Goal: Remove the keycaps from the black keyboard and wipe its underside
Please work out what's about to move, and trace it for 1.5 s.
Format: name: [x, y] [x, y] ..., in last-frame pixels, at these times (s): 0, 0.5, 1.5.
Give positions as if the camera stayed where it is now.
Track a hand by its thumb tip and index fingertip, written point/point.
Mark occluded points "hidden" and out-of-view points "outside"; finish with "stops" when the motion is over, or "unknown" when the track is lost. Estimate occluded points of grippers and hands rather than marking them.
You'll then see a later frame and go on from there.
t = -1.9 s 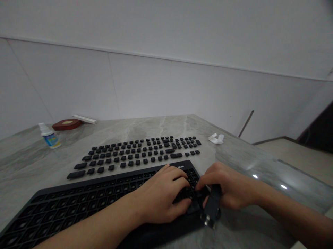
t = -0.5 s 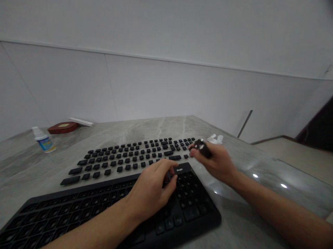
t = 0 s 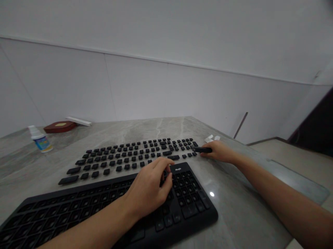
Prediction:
black keycap puller: [204, 149] [203, 148] [216, 136]
right hand: [202, 155]/[204, 156] [198, 155]/[195, 153] [211, 137]/[215, 143]

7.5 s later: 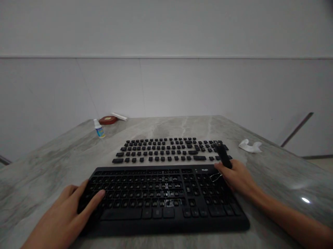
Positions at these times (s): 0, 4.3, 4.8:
black keyboard: [164, 197] [156, 202] [156, 202]
black keycap puller: [224, 159] outside [239, 150]
left hand: [99, 189]/[96, 183] outside unknown
right hand: [215, 162]/[223, 174] [179, 224]/[169, 201] [213, 155]/[209, 158]

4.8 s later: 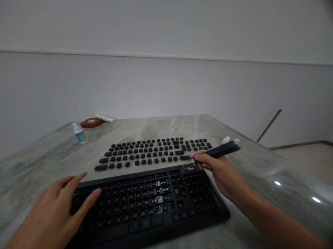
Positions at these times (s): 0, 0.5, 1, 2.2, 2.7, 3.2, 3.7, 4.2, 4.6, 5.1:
black keyboard: [146, 204] [159, 203] [169, 203] [170, 200] [113, 206] [120, 197] stops
black keycap puller: [217, 151] [251, 177] [271, 158] [278, 186] [201, 181] [228, 201] [235, 218] [227, 228] [227, 229] [222, 234]
right hand: [195, 157]/[191, 160] [223, 174]/[217, 180] [236, 160]/[231, 159] [242, 179]/[246, 192] [174, 188]/[176, 196] [200, 211]/[206, 210] [204, 210]/[204, 211] [208, 224]/[214, 217] [213, 233]/[216, 220] [214, 245]/[215, 224]

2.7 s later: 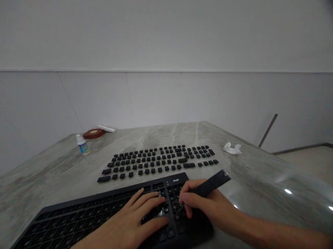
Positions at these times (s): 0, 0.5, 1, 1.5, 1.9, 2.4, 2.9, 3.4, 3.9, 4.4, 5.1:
black keyboard: [117, 220] [124, 210] stops
black keycap puller: [207, 187] [236, 208] [245, 226] [238, 238] [238, 240] [234, 247] [222, 208] [226, 208] [217, 207] [229, 211] [221, 187]
left hand: [149, 248]/[170, 220] [188, 224]/[187, 210] [197, 209]/[202, 214] [196, 217]/[199, 224] [196, 219]/[199, 225] [197, 216]/[199, 225] [193, 206]/[200, 213] [206, 226]/[205, 229] [208, 222]/[203, 231] [207, 219]/[206, 224] [192, 207]/[196, 205]
right hand: [180, 196]/[183, 205] [209, 219]/[215, 219] [212, 219]/[213, 220] [218, 235]/[224, 227] [224, 246]/[226, 231] outside/[225, 235] [213, 215]/[222, 211] [196, 207]/[216, 211] [198, 203]/[216, 210] [200, 196]/[216, 209] [193, 182]/[206, 201]

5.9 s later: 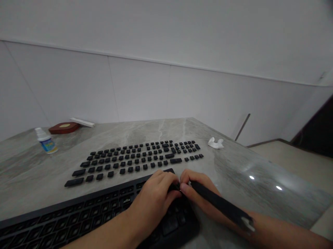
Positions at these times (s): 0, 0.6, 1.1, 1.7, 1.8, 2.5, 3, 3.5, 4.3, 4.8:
black keyboard: [99, 218] [99, 218] [99, 218] [99, 218] [99, 218] [99, 218] [99, 218] [99, 218] [87, 237] [105, 248]
black keycap puller: [217, 203] [189, 169] [221, 137] [212, 146] [211, 146] [209, 146] [209, 146] [209, 146] [187, 186] [191, 180]
long black keycap: [177, 187] [200, 161] [212, 146] [210, 154] [209, 154] [208, 156] stops
left hand: [174, 190]/[178, 188] [182, 197]/[186, 203] [176, 196]/[189, 198] [176, 198]/[186, 201] [176, 198]/[186, 201] [176, 197]/[185, 201] [177, 197]/[186, 201] [174, 196]/[184, 200] unknown
right hand: [181, 185]/[186, 193] [181, 183]/[186, 195] [209, 143]/[211, 151] [210, 153]/[213, 158] [210, 153]/[212, 157] [208, 153]/[209, 157] [207, 152]/[209, 157] [207, 152]/[210, 158] [183, 187]/[191, 194] [183, 190]/[200, 205]

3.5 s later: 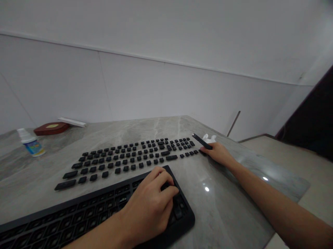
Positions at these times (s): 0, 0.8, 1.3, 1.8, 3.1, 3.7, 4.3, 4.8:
black keyboard: [94, 219] [80, 244] outside [157, 235] [158, 217] [158, 217] [158, 217] [151, 224]
black keycap puller: [203, 142] [183, 181] [186, 176] [228, 173] outside outside outside [177, 239]
right hand: [201, 148]/[204, 154] [179, 183]/[186, 189] [179, 185]/[195, 199] [220, 177]/[231, 191] outside outside outside [170, 210]/[177, 219]

